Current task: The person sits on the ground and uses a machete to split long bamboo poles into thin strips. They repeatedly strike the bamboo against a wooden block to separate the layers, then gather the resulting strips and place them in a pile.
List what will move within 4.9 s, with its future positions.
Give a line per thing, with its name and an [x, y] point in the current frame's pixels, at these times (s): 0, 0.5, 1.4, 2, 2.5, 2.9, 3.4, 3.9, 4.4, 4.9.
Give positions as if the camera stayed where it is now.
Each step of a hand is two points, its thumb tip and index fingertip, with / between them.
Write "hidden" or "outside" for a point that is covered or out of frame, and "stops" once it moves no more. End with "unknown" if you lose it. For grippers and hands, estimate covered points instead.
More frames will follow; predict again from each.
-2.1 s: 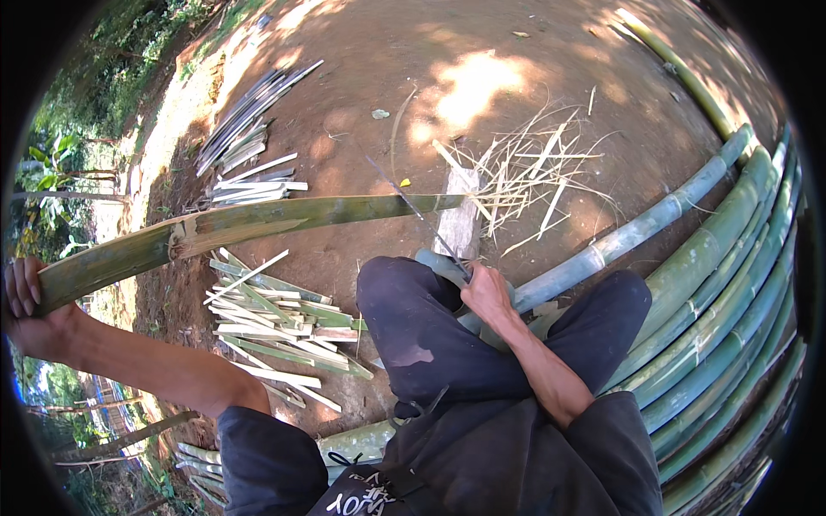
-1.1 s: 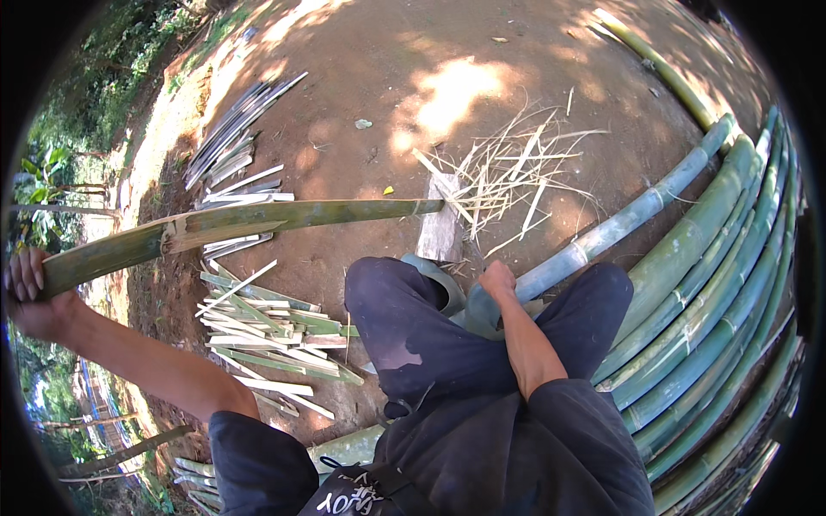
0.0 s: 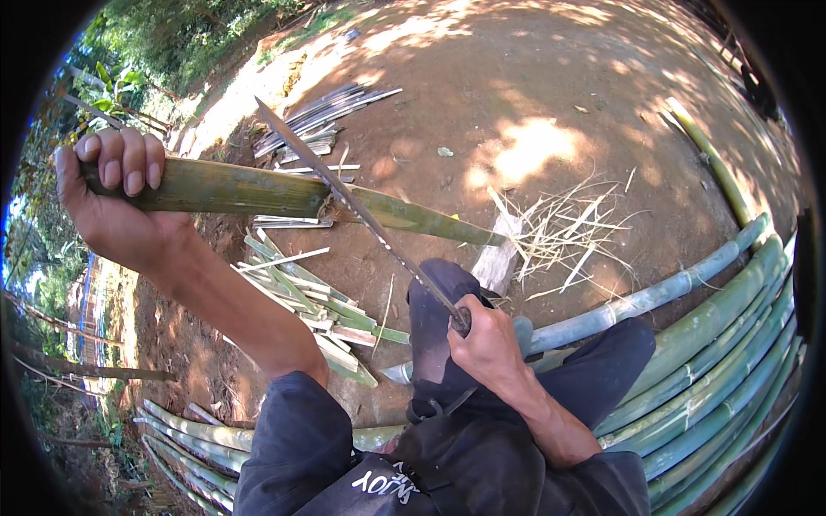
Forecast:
machete: [377, 232] [388, 234] [383, 253] [417, 251] [487, 242] [355, 234] [440, 252] [513, 273] [443, 247] [395, 245]
long green split bamboo slat: [323, 200] [328, 213] [325, 215] [332, 226] [345, 179] [324, 199] [332, 221] [333, 199] [336, 222] [331, 215]
left hand: [68, 155]/[93, 165] [59, 179]/[84, 183] [57, 210]/[80, 228] [54, 232]/[76, 254] [70, 132]/[109, 92] [41, 188]/[97, 154] [57, 205]/[90, 208] [59, 176]/[91, 164] [53, 212]/[84, 203] [68, 198]/[82, 187]
right hand: [453, 331]/[460, 315] [454, 331]/[463, 318] [466, 343]/[471, 334] [481, 335]/[485, 327] [506, 321]/[511, 311] [437, 337]/[446, 314] [486, 336]/[489, 330] [532, 319]/[534, 318] [479, 327]/[486, 322] [462, 332]/[468, 324]

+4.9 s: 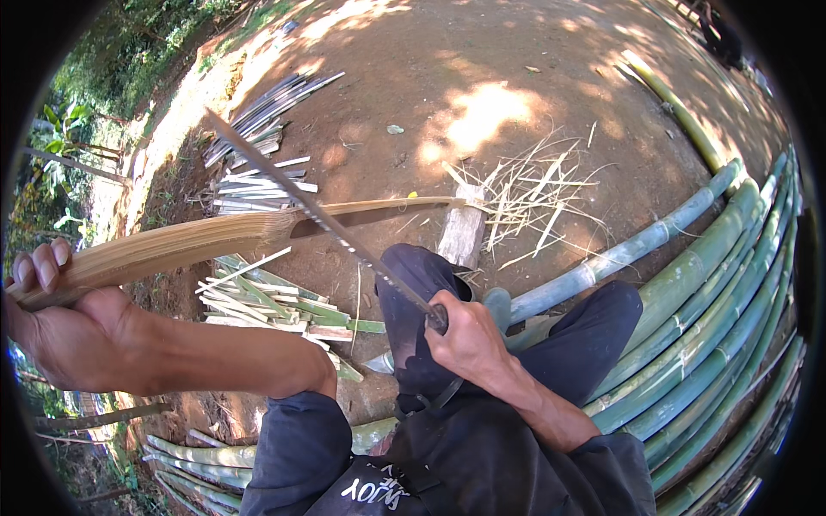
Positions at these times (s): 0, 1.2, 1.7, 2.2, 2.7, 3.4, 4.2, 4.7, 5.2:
machete: [346, 240] [433, 216] [489, 253] [494, 249] [454, 170] [444, 191] [468, 213] [476, 229] [483, 241]
long green split bamboo slat: [265, 226] hidden hidden [252, 125] [263, 101] [271, 117] [271, 102] [285, 71] [297, 49]
right hand: [433, 323]/[437, 312] [478, 289]/[479, 280] [498, 277]/[500, 276] [499, 279]/[502, 280] [475, 245]/[480, 240] [461, 255]/[464, 255] [485, 257]/[489, 258] [496, 264]/[499, 269] [502, 281]/[503, 285]

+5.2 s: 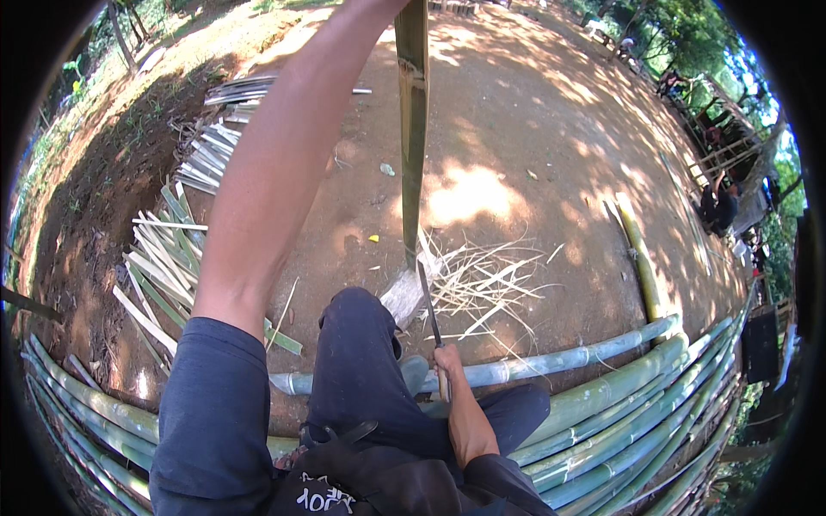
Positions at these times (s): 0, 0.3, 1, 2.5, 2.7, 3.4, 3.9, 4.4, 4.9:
machete: [431, 313] [473, 308] [619, 361] [487, 309] [470, 311] [460, 307] [456, 308] [433, 287] [424, 289]
long green split bamboo slat: [413, 84] [448, 93] [334, 150] [322, 307] [313, 309] [314, 325] [312, 335] [308, 323] [312, 337]
right hand: [433, 354]/[433, 358] [454, 342]/[455, 345] [567, 397]/[566, 403] [462, 351]/[464, 356] [446, 352]/[449, 357] [442, 354]/[445, 358] [447, 351]/[452, 352] [433, 335]/[439, 335] [431, 329]/[436, 333]

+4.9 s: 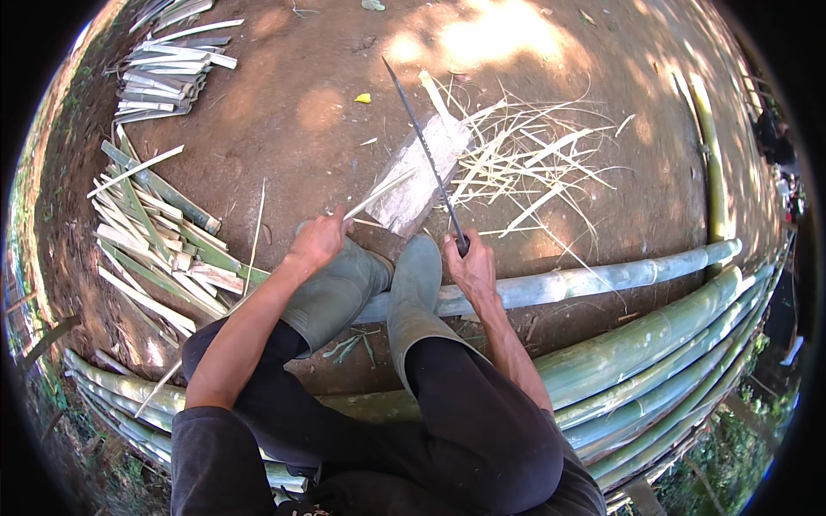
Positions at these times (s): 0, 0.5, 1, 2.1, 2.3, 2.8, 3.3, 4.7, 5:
machete: [434, 172] [431, 182] [431, 173] [427, 189] [432, 147] [420, 149] [423, 146] [418, 200] [417, 198]
long green split bamboo slat: [277, 276] [296, 272] [292, 273] [270, 264] [274, 266] [278, 268] [278, 269] [300, 241] [304, 241]
left hand: [345, 223]/[339, 214] [339, 237]/[346, 209] [344, 238]/[345, 211] [349, 221]/[342, 218] [348, 226]/[340, 221] [346, 227]/[339, 222] [346, 227]/[339, 223] [336, 220]/[319, 222] [335, 227]/[320, 218]
right hand: [449, 239]/[457, 240] [450, 241]/[460, 246] [453, 240]/[460, 241] [444, 243]/[453, 247] [435, 225]/[443, 229] [432, 229]/[442, 234] [434, 227]/[442, 230] [428, 247]/[430, 255] [427, 247]/[430, 254]

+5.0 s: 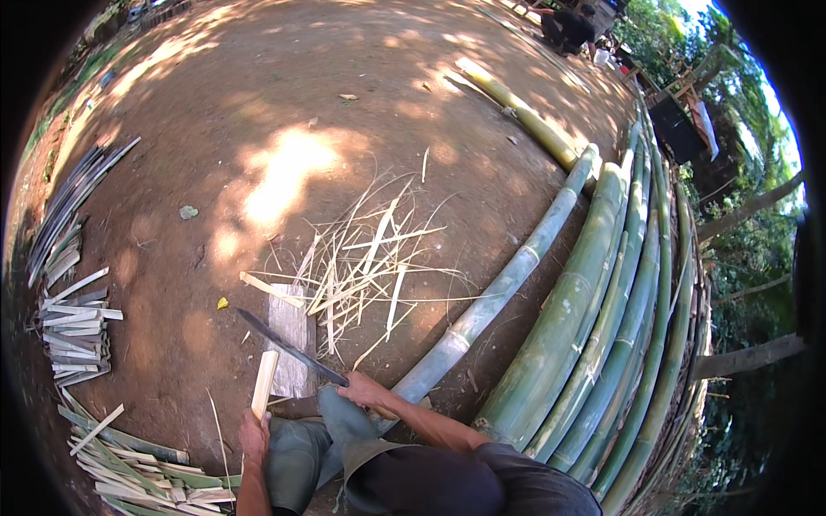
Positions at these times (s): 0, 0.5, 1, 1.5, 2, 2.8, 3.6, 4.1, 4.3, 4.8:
machete: [305, 359] [306, 352] [310, 352] [310, 356] [313, 332] [270, 320] [295, 346] [295, 350] [269, 315] [306, 353]
long green split bamboo slat: [253, 439] [249, 456] [246, 454] [239, 450] [228, 464] [228, 468] [235, 469] [234, 466] [236, 468] [239, 462]
left hand: [267, 415]/[253, 414] [268, 422]/[243, 399] [270, 412]/[252, 385] [247, 398]/[262, 415] [256, 404]/[254, 411] [258, 411]/[251, 414] [261, 414]/[254, 418] [260, 413]/[252, 414] [260, 415]/[251, 416] [261, 409]/[261, 424]
right hand: [338, 390]/[345, 392] [341, 386]/[351, 391] [343, 387]/[355, 391] [339, 390]/[346, 395] [344, 374]/[355, 371] [316, 377]/[327, 371] [339, 376]/[350, 373] [344, 380]/[353, 374] [320, 380]/[328, 374] [331, 384]/[342, 388]

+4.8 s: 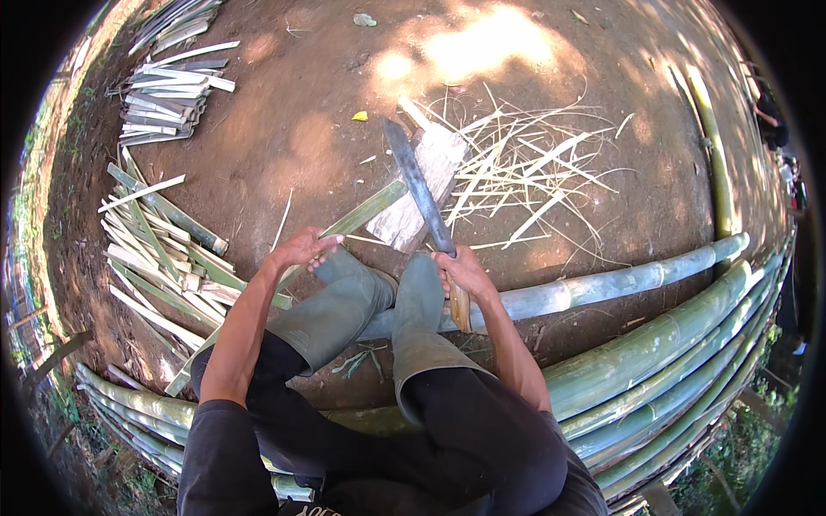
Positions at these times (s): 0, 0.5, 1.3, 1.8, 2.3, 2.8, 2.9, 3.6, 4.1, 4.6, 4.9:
machete: [430, 210] [421, 187] [423, 177] [424, 207] [431, 220] [424, 201] [423, 189] [419, 167] [422, 162] [420, 186] [412, 185]
long green split bamboo slat: [281, 279] [285, 287] [285, 291] [285, 288] [284, 288] [301, 294] [302, 293] [274, 289] [284, 289] stops
left hand: [343, 237]/[331, 251] [347, 244]/[334, 249] [347, 243]/[338, 241] [346, 246]/[338, 244] [344, 251]/[329, 240] [351, 256]/[343, 246] [350, 252]/[342, 246] [346, 241]/[336, 240] [349, 244]/[339, 245] stops
right hand: [434, 255]/[441, 265] [446, 250]/[456, 256] [444, 249]/[454, 253] [448, 255]/[458, 257] [448, 265]/[452, 277] [451, 260]/[459, 268] [452, 255]/[459, 263] [442, 245]/[447, 250] [442, 242]/[447, 246] [440, 246]/[446, 250] [440, 245]/[448, 253]

